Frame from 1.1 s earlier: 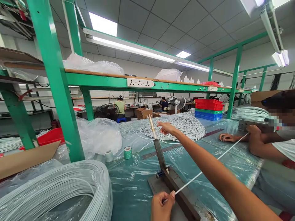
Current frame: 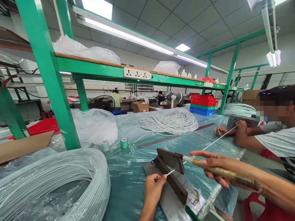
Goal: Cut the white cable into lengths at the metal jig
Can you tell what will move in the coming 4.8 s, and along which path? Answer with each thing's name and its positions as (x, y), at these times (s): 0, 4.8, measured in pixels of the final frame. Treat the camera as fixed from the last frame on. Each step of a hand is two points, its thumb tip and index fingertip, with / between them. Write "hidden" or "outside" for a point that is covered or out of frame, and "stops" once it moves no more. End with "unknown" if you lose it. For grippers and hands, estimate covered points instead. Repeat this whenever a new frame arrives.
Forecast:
white cable: (172, 172) (177, 154)
metal cutter lever with wooden handle: (191, 161) (153, 132)
right hand: (201, 161)/(193, 156) (175, 144)/(171, 152)

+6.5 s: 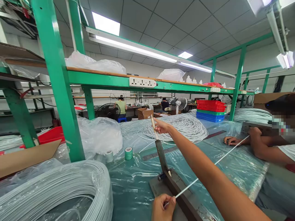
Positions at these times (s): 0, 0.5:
metal cutter lever with wooden handle: (158, 142) (171, 141)
right hand: (154, 118)/(152, 127) (178, 115)/(171, 126)

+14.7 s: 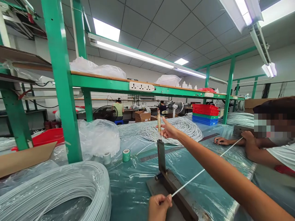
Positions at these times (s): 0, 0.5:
white cable: (191, 180) (179, 192)
metal cutter lever with wooden handle: (160, 141) (198, 175)
right hand: (164, 118)/(157, 129) (206, 171)/(201, 174)

